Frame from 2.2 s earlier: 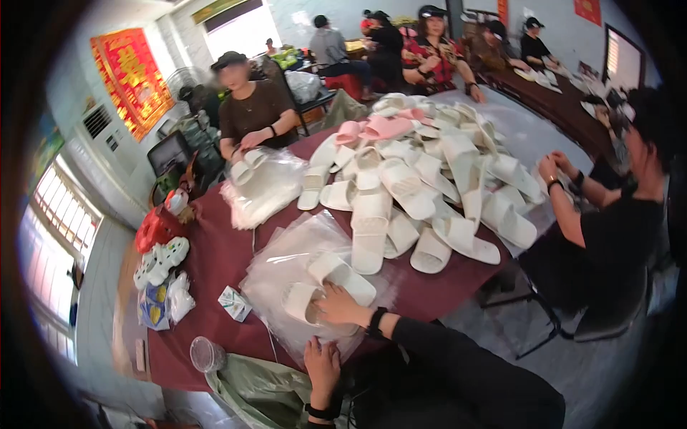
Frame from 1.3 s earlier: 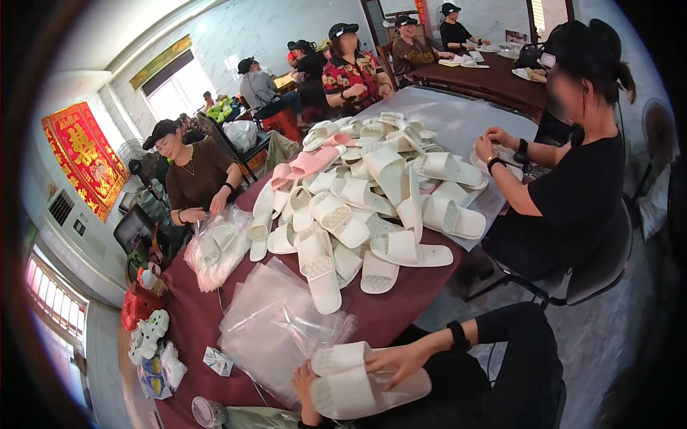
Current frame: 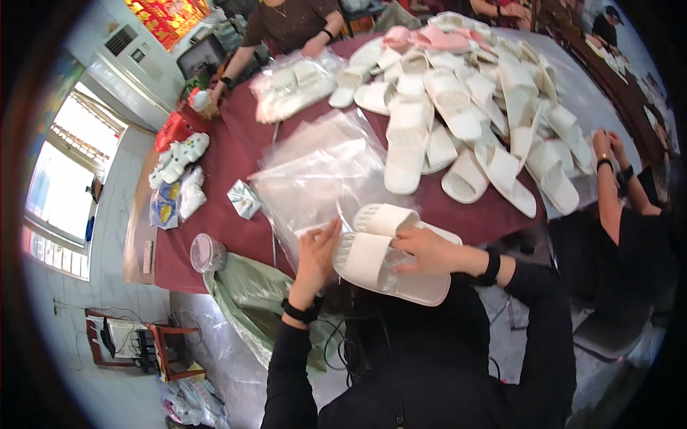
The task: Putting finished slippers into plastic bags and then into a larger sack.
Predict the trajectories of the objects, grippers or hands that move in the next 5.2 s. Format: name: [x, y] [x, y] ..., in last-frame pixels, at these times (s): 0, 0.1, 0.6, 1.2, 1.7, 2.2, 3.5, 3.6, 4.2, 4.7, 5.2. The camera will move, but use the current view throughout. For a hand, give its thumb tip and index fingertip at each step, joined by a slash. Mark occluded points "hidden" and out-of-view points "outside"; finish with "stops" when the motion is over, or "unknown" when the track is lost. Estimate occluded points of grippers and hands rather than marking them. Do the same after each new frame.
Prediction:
pair of white slippers: [392, 255] [401, 244] [391, 249] [368, 233] [359, 228] [375, 239] [309, 211] [288, 230] [212, 348] [283, 301] [261, 334]
clear plastic bag: [317, 188] [319, 191] [329, 198] [326, 188] [327, 186] [348, 209] [332, 191] [320, 194] [253, 307] [299, 289] [261, 332]
green woven sack: [258, 306] [258, 306] [258, 306] [258, 306] [258, 306] [258, 306] [258, 306] [258, 306] [258, 306] [262, 319] [268, 308]
left hand: [334, 251]/[339, 223] [335, 258]/[347, 226] [353, 267]/[365, 236] [348, 265]/[340, 245] [332, 270]/[306, 246] [333, 272]/[328, 239] [222, 225]/[233, 239] [179, 231]/[192, 245] [145, 330]/[167, 332] [229, 315]/[221, 307] [258, 357]/[260, 352]
right hand: [397, 272]/[396, 251] [395, 265]/[399, 244] [375, 264]/[380, 248] [369, 262]/[375, 241] [366, 269]/[371, 252] [365, 252]/[369, 233] [395, 137]/[392, 152] [386, 131]/[379, 147] [314, 318]/[294, 256] [306, 321]/[294, 301] [285, 334]/[270, 320]

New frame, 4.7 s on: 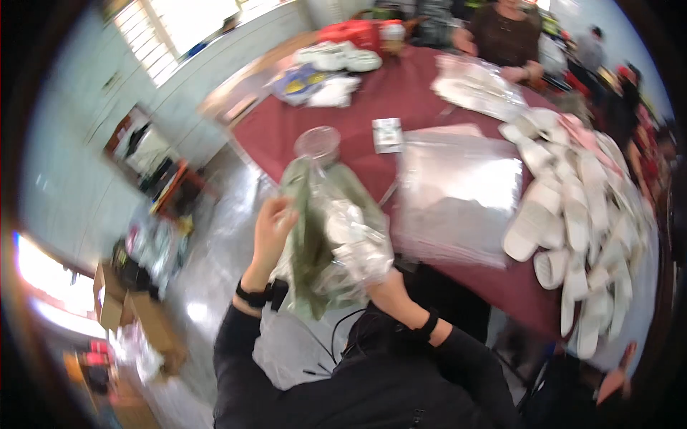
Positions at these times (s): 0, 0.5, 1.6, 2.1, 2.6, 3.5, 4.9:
pair of white slippers: [354, 241] [296, 251] hidden hidden hidden hidden hidden
clear plastic bag: [352, 241] [294, 250] hidden hidden hidden hidden hidden
green woven sack: [320, 241] [305, 234] [302, 236] [300, 247] [317, 247] [326, 223] [326, 223]
single white slipper: [570, 287] [570, 287] hidden hidden hidden [572, 284] [615, 201]
left hand: [296, 215]/[291, 202] [260, 267]/[264, 264] [234, 250]/[236, 246] [228, 249]/[229, 249] [320, 217]/[316, 194] [433, 252]/[440, 230] [439, 253]/[445, 233]
right hand: [359, 273]/[364, 249] [317, 268]/[313, 247] [369, 288]/[368, 286] [365, 307]/[365, 305] [363, 304]/[363, 301] [577, 271]/[592, 275] [624, 210]/[621, 205]

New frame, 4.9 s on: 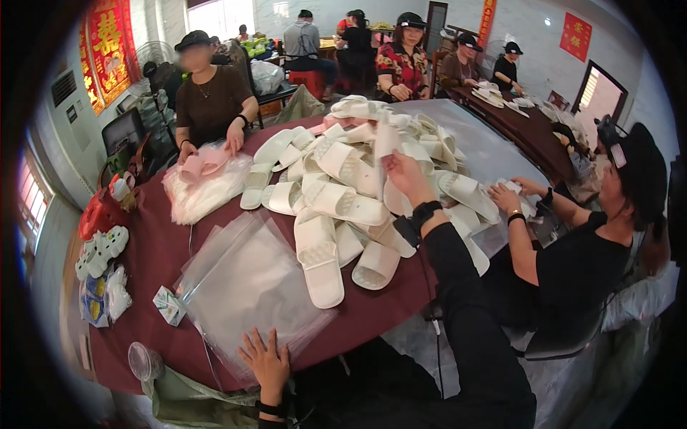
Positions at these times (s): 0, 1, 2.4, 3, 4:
pair of white slippers: [326, 255] [326, 255] [325, 252] [344, 210] [293, 225]
single white slipper: [384, 150] [367, 187] [367, 187] hidden hidden
left hand: [286, 348]/[274, 332] [279, 353]/[266, 336] [286, 348]/[273, 332] [271, 345]/[263, 325] [253, 320]/[239, 291]
right hand: [399, 147]/[392, 147] [419, 229]/[439, 207] [329, 229]/[329, 214] [343, 198]/[332, 197] [300, 205]/[288, 189]

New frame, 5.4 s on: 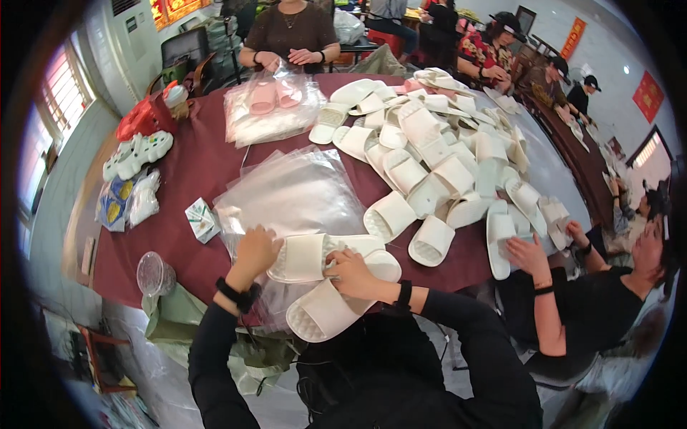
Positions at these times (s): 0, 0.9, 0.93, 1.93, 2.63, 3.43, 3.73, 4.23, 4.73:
pair of white slippers: [333, 281] [359, 328] [360, 329] [363, 322] [370, 289] [362, 282] [348, 283] [349, 275] [337, 257]
clear plastic bag: [290, 220] [303, 227] [303, 227] [297, 230] [294, 229] stops
left hand: [280, 242]/[272, 235] [312, 299]/[309, 274] [312, 298]/[310, 272] [294, 272]/[294, 267] [311, 277]/[311, 273] [304, 295]/[298, 275] [300, 286]/[302, 270] [301, 298]/[310, 282] [300, 296]/[304, 288]
right hand: [334, 285]/[325, 276] [380, 327]/[376, 314] [381, 327]/[377, 315] [384, 323]/[378, 312] [372, 300]/[377, 293] [358, 290]/[366, 284] [345, 288]/[349, 280] [345, 285]/[351, 270] [337, 267]/[346, 251]

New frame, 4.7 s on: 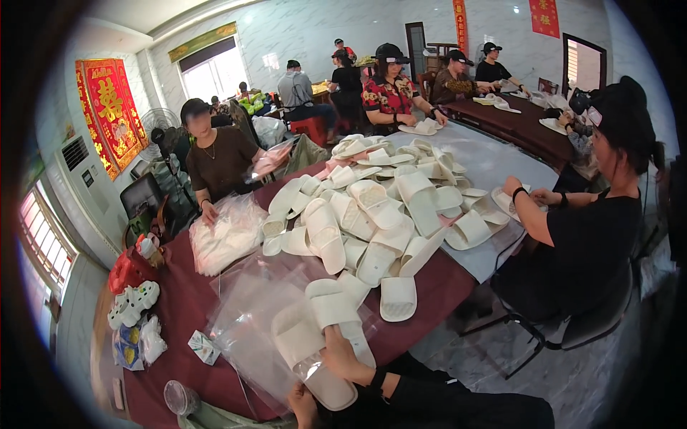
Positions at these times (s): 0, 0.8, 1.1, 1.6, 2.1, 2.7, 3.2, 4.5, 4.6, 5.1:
pair of white slippers: [322, 341] [318, 345] [290, 328] [241, 354] [244, 366] [259, 392] [246, 374] outside outside hidden
clear plastic bag: [279, 327] [285, 323] [286, 333] [263, 353] [247, 354] [256, 369] [244, 352] outside outside hidden
green woven sack: [220, 419] [220, 419] [220, 419] [220, 419] [220, 419] [220, 419] [220, 419] outside outside outside
left hand: [307, 384]/[309, 376] [298, 383]/[298, 375] [241, 363]/[253, 362] [166, 365]/[177, 378] [146, 358]/[162, 380] [135, 364]/[150, 394] [132, 343]/[146, 362] outside outside outside
right hand: [322, 350]/[324, 334] [358, 323]/[364, 315] [336, 294]/[334, 306] [321, 286]/[322, 305] [318, 280]/[322, 290] [319, 252]/[325, 271] [315, 240]/[320, 257] outside outside outside

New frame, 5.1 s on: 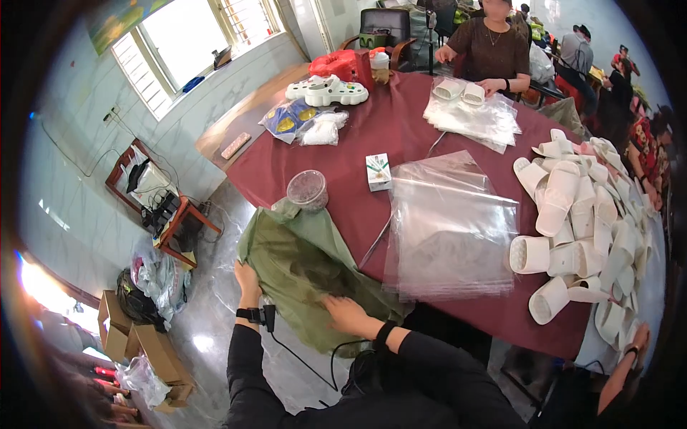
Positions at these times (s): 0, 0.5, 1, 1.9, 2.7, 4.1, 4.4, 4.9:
green woven sack: [306, 277] [296, 273] [303, 275] [313, 282] [307, 270] [305, 279] [299, 288] [295, 288]
round clear plastic tub: [307, 191] [307, 191] [307, 191] [309, 189] [337, 160] stops
small white and green box: [378, 172] [378, 172] [378, 172] [378, 172] [377, 167] [307, 204] stops
left hand: [246, 259]/[248, 252] [231, 235]/[227, 230] [299, 234]/[293, 218] [315, 231]/[307, 213] [320, 230]/[310, 211] [310, 250]/[314, 231] [270, 275]/[256, 244] [253, 309]/[250, 303]
right hand: [325, 325]/[325, 291] [357, 327]/[353, 324] [361, 318]/[359, 312] [306, 217]/[309, 186] [371, 183]/[379, 161] [315, 220]/[306, 200] [295, 257]/[286, 239] [357, 298]/[346, 289]

